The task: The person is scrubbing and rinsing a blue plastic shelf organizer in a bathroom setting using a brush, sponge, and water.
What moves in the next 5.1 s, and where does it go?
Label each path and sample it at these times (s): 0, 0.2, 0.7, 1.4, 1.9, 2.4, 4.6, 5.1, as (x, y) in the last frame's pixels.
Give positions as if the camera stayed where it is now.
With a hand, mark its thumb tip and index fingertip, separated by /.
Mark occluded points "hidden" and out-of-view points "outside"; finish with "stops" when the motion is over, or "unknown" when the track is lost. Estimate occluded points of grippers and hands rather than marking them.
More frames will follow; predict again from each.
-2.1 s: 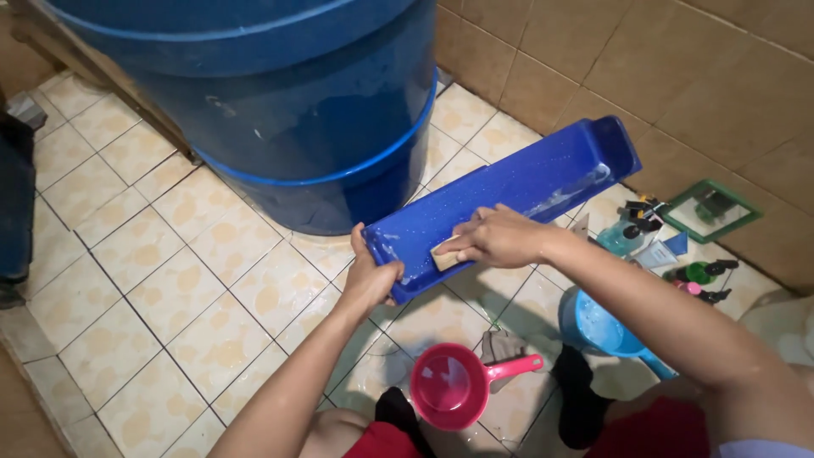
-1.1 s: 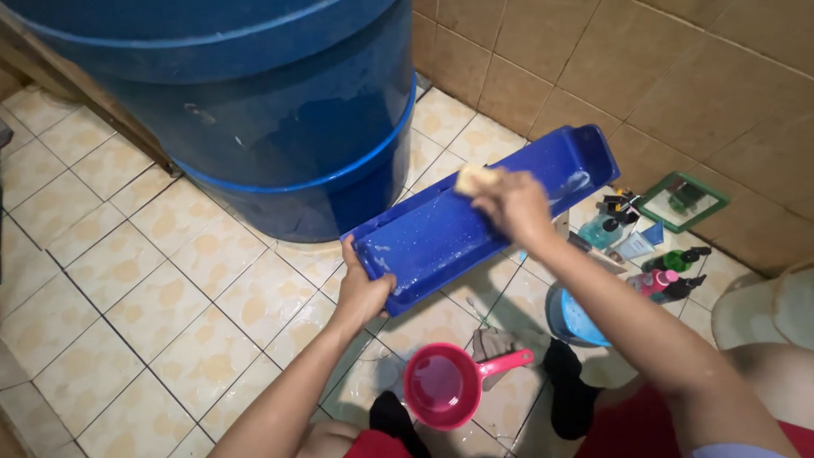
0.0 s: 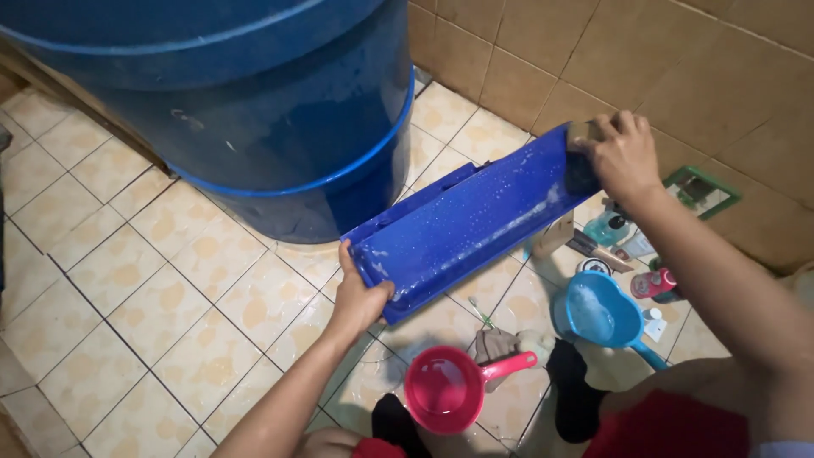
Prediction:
blue plastic shelf organizer: (473, 226) (472, 230) (487, 251) (481, 208) (470, 192) (471, 178) (404, 179) (459, 177)
yellow sponge: (581, 134) (594, 121) (556, 188) (608, 311) (583, 330) (589, 322) stops
pink water dipper: (446, 388) (446, 388) (446, 388) (446, 388) (446, 388) (452, 399) outside outside
left hand: (388, 287)/(339, 239) (392, 295)/(341, 247) (407, 314)/(359, 262) (382, 265)/(333, 240) (355, 243)/(337, 234) (341, 219)/(322, 219) (301, 198)/(273, 175) (390, 185)/(381, 160)
right hand: (593, 152)/(577, 146) (594, 144)/(604, 118) (544, 205)/(569, 172) (597, 309)/(602, 318) (574, 328)/(588, 335) (465, 382)/(479, 377) outside outside

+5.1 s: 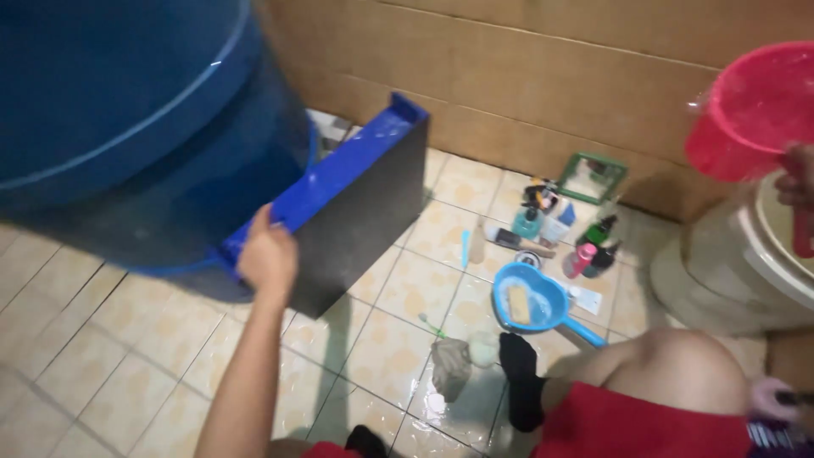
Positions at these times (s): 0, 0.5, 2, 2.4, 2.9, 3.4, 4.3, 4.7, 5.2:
blue plastic shelf organizer: (346, 204) (325, 215) (324, 214) (321, 211) (345, 212) (390, 265) (434, 291) (436, 292) (439, 254)
pink water dipper: (757, 112) (359, 53) (404, 28) (304, 82) (377, 84) (486, 191) (549, 263) (563, 237) (641, 214)
left hand: (278, 226)/(267, 205) (319, 224)/(300, 213) (410, 137)/(410, 118) (368, 167)/(365, 167) (332, 219)/(288, 196) (369, 269)/(348, 243) (316, 323)/(330, 356) (329, 322)/(334, 337) (331, 277)/(343, 286)
right hand: (804, 146)/(796, 155) (389, 106)/(397, 123) (420, 81)/(435, 88) (358, 123)/(378, 125) (376, 144)/(401, 140) (456, 218)/(486, 209) (514, 273)/(532, 270) (527, 259)/(543, 252) (565, 233)/(583, 237)

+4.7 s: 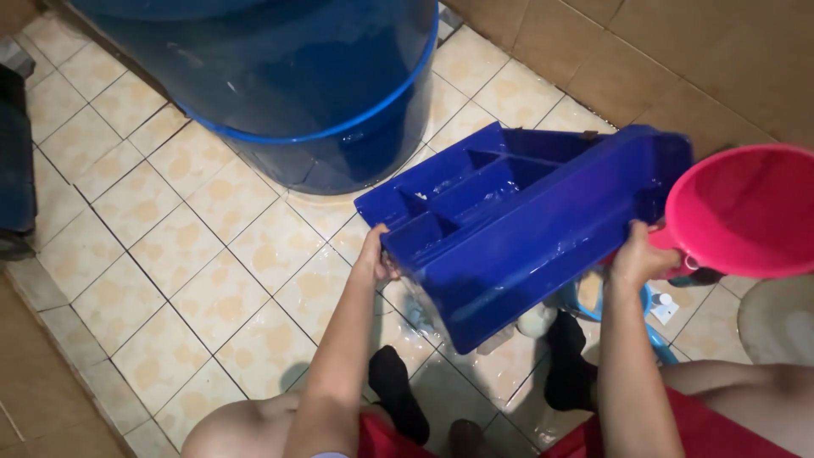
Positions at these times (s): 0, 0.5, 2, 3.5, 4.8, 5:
blue plastic shelf organizer: (515, 229) (538, 190) (474, 72) (515, 148) (532, 152) (523, 146)
pink water dipper: (741, 211) outside (592, 175) (792, 144) outside outside
left hand: (389, 227)/(391, 243) (414, 183)/(422, 195) (458, 39)/outside (533, 144)/(534, 50) (582, 131)/(591, 56) (594, 125)/(593, 56)
right hand: (635, 222)/(658, 220) (688, 207)/(708, 216) (518, 144)/(509, 145) (696, 189)/(740, 191) outside outside

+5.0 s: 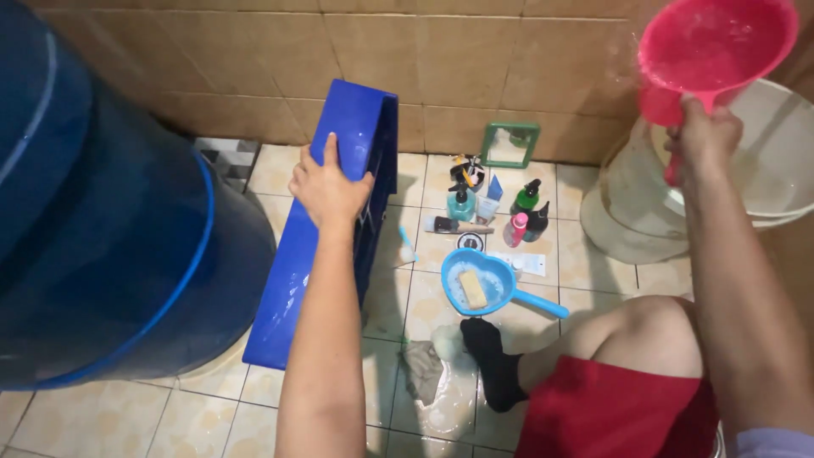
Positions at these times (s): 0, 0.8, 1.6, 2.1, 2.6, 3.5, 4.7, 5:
blue plastic shelf organizer: (328, 223) (286, 251) (294, 219) (297, 211) (306, 208) (299, 228) (354, 273) (357, 286)
pink water dipper: (712, 53) (327, 56) (376, 70) (371, 58) (678, 70) hidden hidden hidden
peach tube with orange logo: (393, 254) (393, 254) (393, 254) (393, 254) (393, 254) (401, 194) hidden hidden
left hand: (369, 177)/(331, 135) (341, 169)/(311, 128) (293, 171)/(260, 123) (289, 163)/(258, 118) (319, 167)/(280, 120) (299, 211)/(240, 154) (381, 300)/(380, 255) (389, 299)/(393, 262)
right hand: (688, 99)/(690, 111) (323, 122)/(336, 115) (364, 134)/(385, 132) (378, 104)/(385, 88) (630, 85)/(646, 93) (387, 196)/(402, 188) (362, 248)/(341, 267) (383, 276)/(360, 294)

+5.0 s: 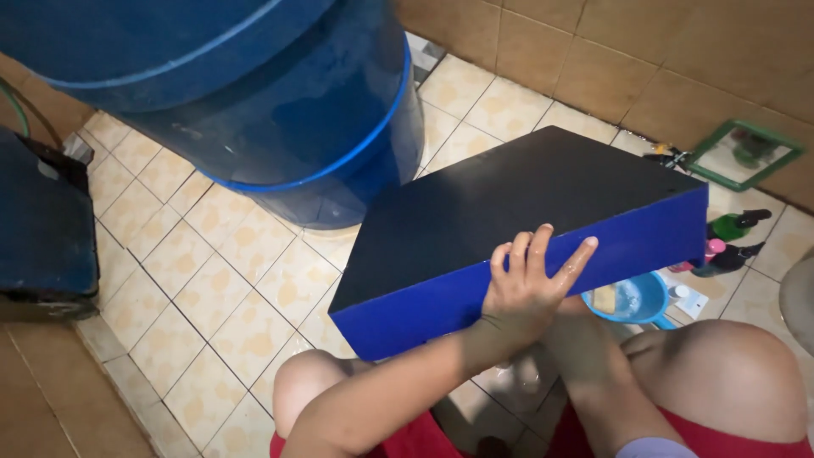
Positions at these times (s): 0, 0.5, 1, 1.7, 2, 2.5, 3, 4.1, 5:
blue plastic shelf organizer: (515, 239) (510, 248) (510, 249) (509, 247) (505, 223) (446, 121) (411, 131) (376, 179) (353, 174)
grey cleaning rag: (515, 336) (515, 336) (515, 336) (515, 336) (515, 336) (515, 336) (515, 336) (515, 336) (504, 296)
left hand: (559, 270)/(593, 237) (550, 271)/(580, 238) (546, 276)/(578, 241) (551, 272)/(575, 235) (526, 251)/(552, 190) (381, 208)/(331, 114) (312, 229)/(266, 189) (320, 250)/(269, 238) (498, 266)/(482, 260)
right hand: (534, 241)/(500, 247) (542, 267)/(507, 269) (545, 267)/(511, 267) (502, 187)/(473, 185) (506, 177)/(478, 174) (485, 134)/(472, 132) (420, 143)/(416, 148) (429, 202)/(426, 202) (508, 283)/(511, 281)

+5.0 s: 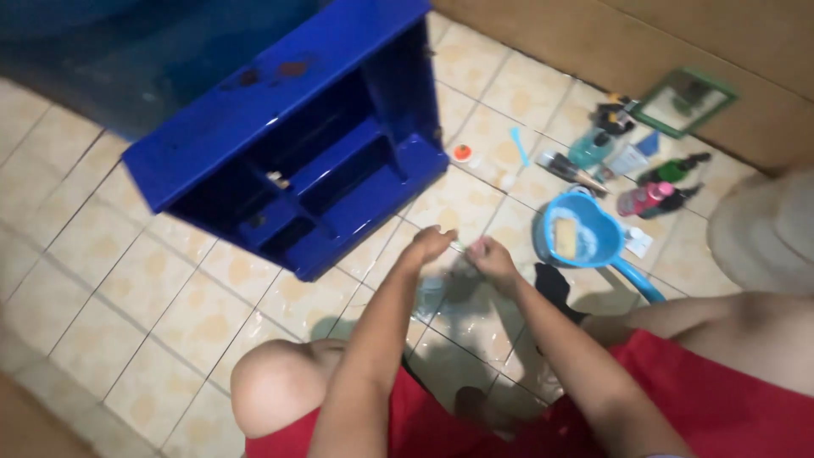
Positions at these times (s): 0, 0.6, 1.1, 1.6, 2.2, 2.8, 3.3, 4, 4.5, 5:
light blue heart-shaped dipper: (580, 232) (580, 232) (599, 241) (701, 275) (764, 260) stops
grey cleaning rag: (460, 267) (494, 221) (552, 163) (538, 149) (654, 223) (617, 281) (624, 276) (624, 276) (624, 276) (598, 287)
round pale green scrubber: (510, 284) (510, 284) (510, 284) (510, 284) (510, 284) (523, 276) (545, 261) (562, 282) stops
green toothbrush: (479, 267) (479, 267) (479, 267) (479, 267) (479, 267) (479, 267) (479, 267) (470, 289) (460, 285) (519, 253)
left hand: (456, 234)/(440, 229) (493, 192)/(478, 191) (536, 151)/(529, 141) (536, 127)/(534, 121) (580, 208)/(570, 209) (501, 298)/(527, 277) (527, 257)/(539, 248) (462, 283)/(477, 274) (455, 277)/(458, 274) (592, 220)/(609, 193)
right hand: (466, 251)/(469, 249) (687, 229)/(690, 205) (615, 291)/(621, 285) (693, 317)/(719, 321) (627, 216)/(631, 204) (600, 287)/(611, 278) (661, 266)/(661, 260) (537, 276)/(550, 259) (686, 273)/(688, 271) (580, 309)/(583, 303)

